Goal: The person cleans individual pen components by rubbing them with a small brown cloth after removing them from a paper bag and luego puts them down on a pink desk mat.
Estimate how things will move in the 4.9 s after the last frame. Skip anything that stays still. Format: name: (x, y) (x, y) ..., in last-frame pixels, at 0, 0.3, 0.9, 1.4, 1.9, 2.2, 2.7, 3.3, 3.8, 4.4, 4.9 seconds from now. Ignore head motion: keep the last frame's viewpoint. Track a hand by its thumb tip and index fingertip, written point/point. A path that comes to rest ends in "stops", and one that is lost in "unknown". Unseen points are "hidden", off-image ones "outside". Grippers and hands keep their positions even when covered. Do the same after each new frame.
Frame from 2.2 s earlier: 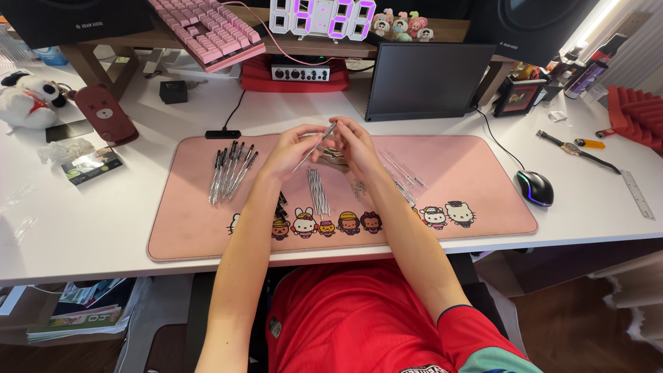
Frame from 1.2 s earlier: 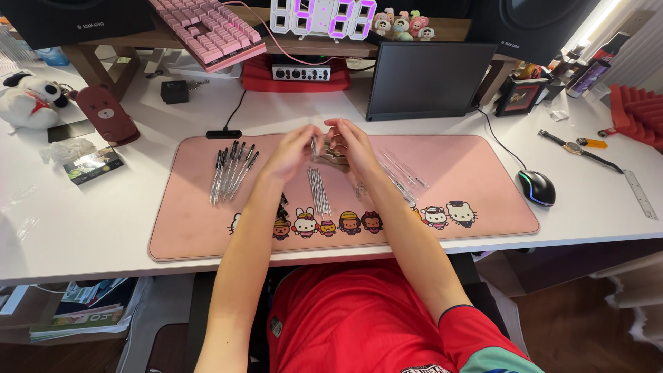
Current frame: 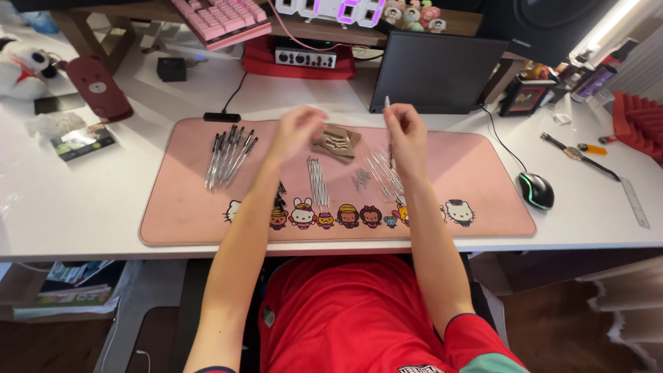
assembled clear pen: (390, 133) (340, 129) (231, 141) hidden hidden hidden hidden hidden hidden hidden hidden
clear pen barrel: hidden hidden (407, 167) (390, 119) (336, 97) (305, 86) (318, 86) (334, 101) (338, 106) stops
small brown cloth: (337, 142) (337, 142) (337, 142) (337, 142) (337, 142) (329, 131) (343, 123) (338, 116) (338, 122) (341, 124) (348, 118)
left hand: (324, 118)/(327, 115) (341, 137)/(344, 132) (234, 135)/(224, 135) (266, 120)/(252, 119) (333, 121)/(331, 113) (300, 106)/(301, 103) (310, 103)/(313, 101) (328, 116)/(328, 111) (331, 122)/(327, 114) (330, 123)/(327, 119) (327, 112)/(328, 112)
right hand: (386, 112)/(385, 113) (344, 129)/(345, 122) (411, 167)/(421, 166) (390, 128)/(396, 127) (332, 103)/(333, 104) (317, 134)/(325, 127) (351, 101)/(352, 102) (334, 100)/(332, 100) (339, 103)/(334, 107) (347, 100)/(343, 102) (363, 95)/(356, 96)

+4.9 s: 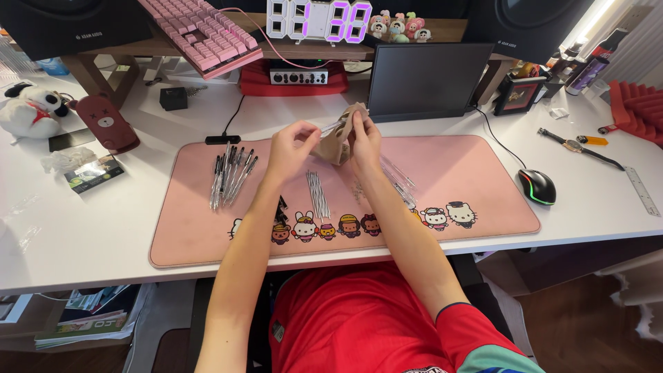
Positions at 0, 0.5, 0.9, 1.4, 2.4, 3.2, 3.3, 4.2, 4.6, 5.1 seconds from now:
clear pen barrel: (329, 127) (337, 122) (332, 133) (335, 123) (323, 124) (300, 118) (284, 114) (315, 148) (321, 141) (327, 136)
small brown cloth: (341, 137) (331, 142) (341, 138) (331, 143) (337, 139) (329, 143) (329, 143) (327, 141) (332, 141) (334, 140)
left hand: (321, 132)/(322, 132) (322, 140)/(320, 134) (325, 142)/(324, 134) (322, 140)/(321, 130) (309, 126)/(308, 125) (301, 117)/(297, 114) (288, 112)/(288, 110) (321, 136)/(320, 136) (325, 141)/(322, 138) (323, 143)/(321, 139)
right hand: (355, 112)/(349, 113) (332, 120)/(330, 123) (353, 114)/(347, 119) (333, 118)/(331, 122) (355, 114)/(352, 118) (332, 118)/(335, 130) (333, 118)/(337, 130) (331, 120)/(327, 129) (338, 118)/(331, 128) (344, 114)/(338, 123)

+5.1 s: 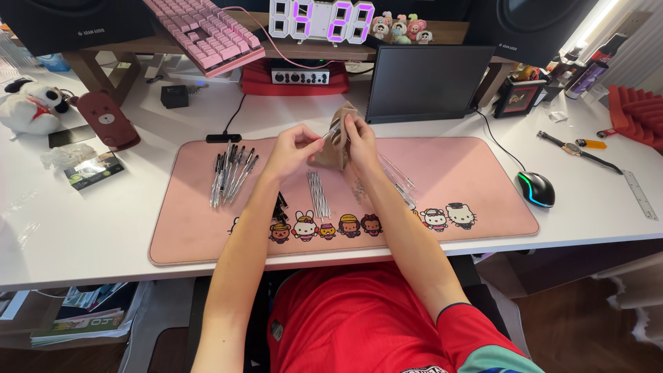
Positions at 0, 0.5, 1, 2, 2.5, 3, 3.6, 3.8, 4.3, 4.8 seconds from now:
right hand: (345, 115)/(340, 124) (340, 117)/(335, 126) (348, 116)/(349, 123) (340, 118)/(338, 125) (332, 122)/(329, 130) (346, 114)/(338, 122) (347, 118)/(346, 126) (346, 118)/(346, 126) (340, 120)/(334, 127) (346, 116)/(345, 124)

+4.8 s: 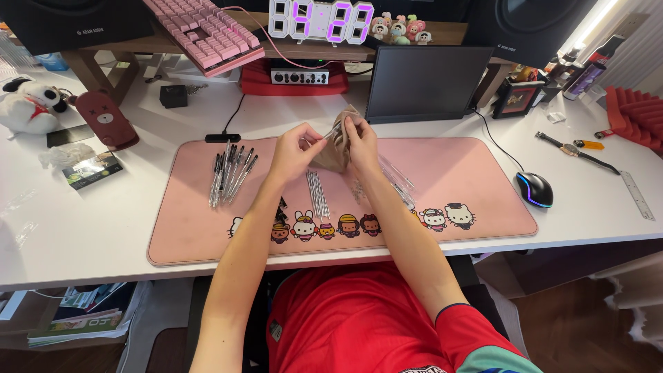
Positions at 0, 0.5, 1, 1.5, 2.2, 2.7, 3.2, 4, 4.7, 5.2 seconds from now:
clear pen barrel: (328, 135) (321, 141) (328, 139) (324, 138) (328, 134) (320, 140) (323, 136) (320, 138) (305, 118) (301, 115)
small brown cloth: (337, 141) (331, 142) (336, 142) (332, 142) (336, 141) (330, 142) (331, 143) (329, 143) (336, 143) (313, 148)
left hand: (323, 142)/(321, 139) (323, 137)/(324, 143) (325, 139)/(325, 144) (323, 142)/(319, 137) (324, 140)/(321, 139) (322, 137)/(321, 142) (324, 143)/(320, 140) (324, 139)/(320, 138) (302, 124)/(302, 126) (296, 121)/(295, 124)
right hand: (345, 116)/(344, 124) (333, 122)/(330, 129) (344, 116)/(339, 124) (335, 122)/(331, 130) (349, 117)/(347, 127) (333, 121)/(329, 129) (336, 122)/(333, 133) (334, 122)/(331, 133) (351, 118)/(350, 123) (320, 142)/(317, 132)

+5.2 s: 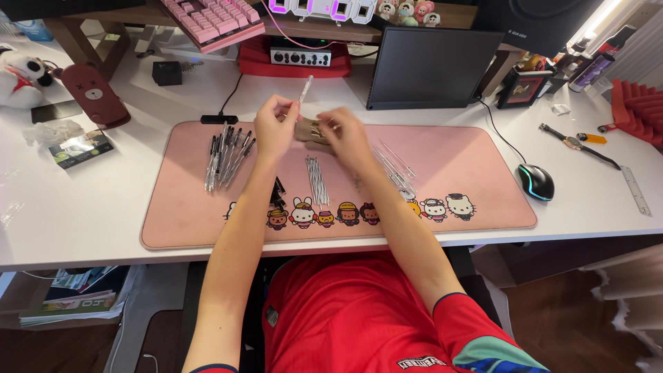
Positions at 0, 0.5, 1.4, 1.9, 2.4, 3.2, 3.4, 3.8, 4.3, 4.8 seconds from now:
clear pen barrel: (302, 97) (303, 95) (306, 98) (317, 108) (334, 127) stops
small brown cloth: (315, 133) (334, 135) stops
small metal pen spring: hidden hidden hidden (348, 114) (359, 106) (353, 109) (350, 107) hidden hidden hidden
left hand: (297, 103)/(296, 106) (299, 104)/(299, 103) (303, 104)/(302, 105) (314, 112)/(313, 109) (328, 130)/(334, 130) (328, 126)/(332, 127) (327, 126)/(332, 127) (329, 126)/(332, 127) (335, 139)/(335, 135) (333, 134)/(333, 127)
right hand: (321, 127)/(319, 116) (352, 172)/(358, 168) (338, 156)/(343, 153) (353, 110)/(347, 103) (363, 105)/(362, 100) (358, 107)/(352, 105) (356, 108)/(350, 105) (349, 113)/(345, 99) (346, 116)/(345, 105) (344, 115)/(342, 97)

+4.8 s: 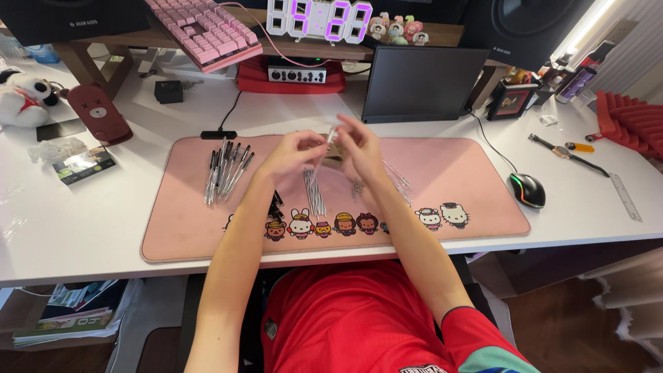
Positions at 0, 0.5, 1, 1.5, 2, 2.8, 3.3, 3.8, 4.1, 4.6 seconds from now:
clear pen barrel: (326, 143) (293, 145) (284, 162) (286, 166) (299, 155) (280, 167) hidden hidden hidden hidden
small brown cloth: (330, 154) (330, 154) (330, 154) (330, 154) (330, 154) (317, 148) (319, 137) (321, 138) (328, 139) (330, 140)
thin white ink refill: hidden hidden hidden hidden (324, 140) (288, 110) (319, 119) (323, 124) (325, 137) (322, 138)
left hand: (327, 150)/(328, 143) (299, 142)/(292, 139) (285, 158)/(281, 147) (291, 157)/(279, 145) (318, 131)/(325, 142) (292, 125)/(296, 125) (319, 139)/(318, 138) (319, 143)/(319, 143) stops
right hand: (337, 131)/(336, 114) (345, 165)/(346, 163) (320, 183)/(328, 187) (322, 182)/(328, 184) (321, 129)/(325, 133) (301, 144)/(304, 141) (328, 122)/(328, 120) (326, 123)/(323, 130) (334, 119)/(332, 126) (334, 121)/(332, 126)

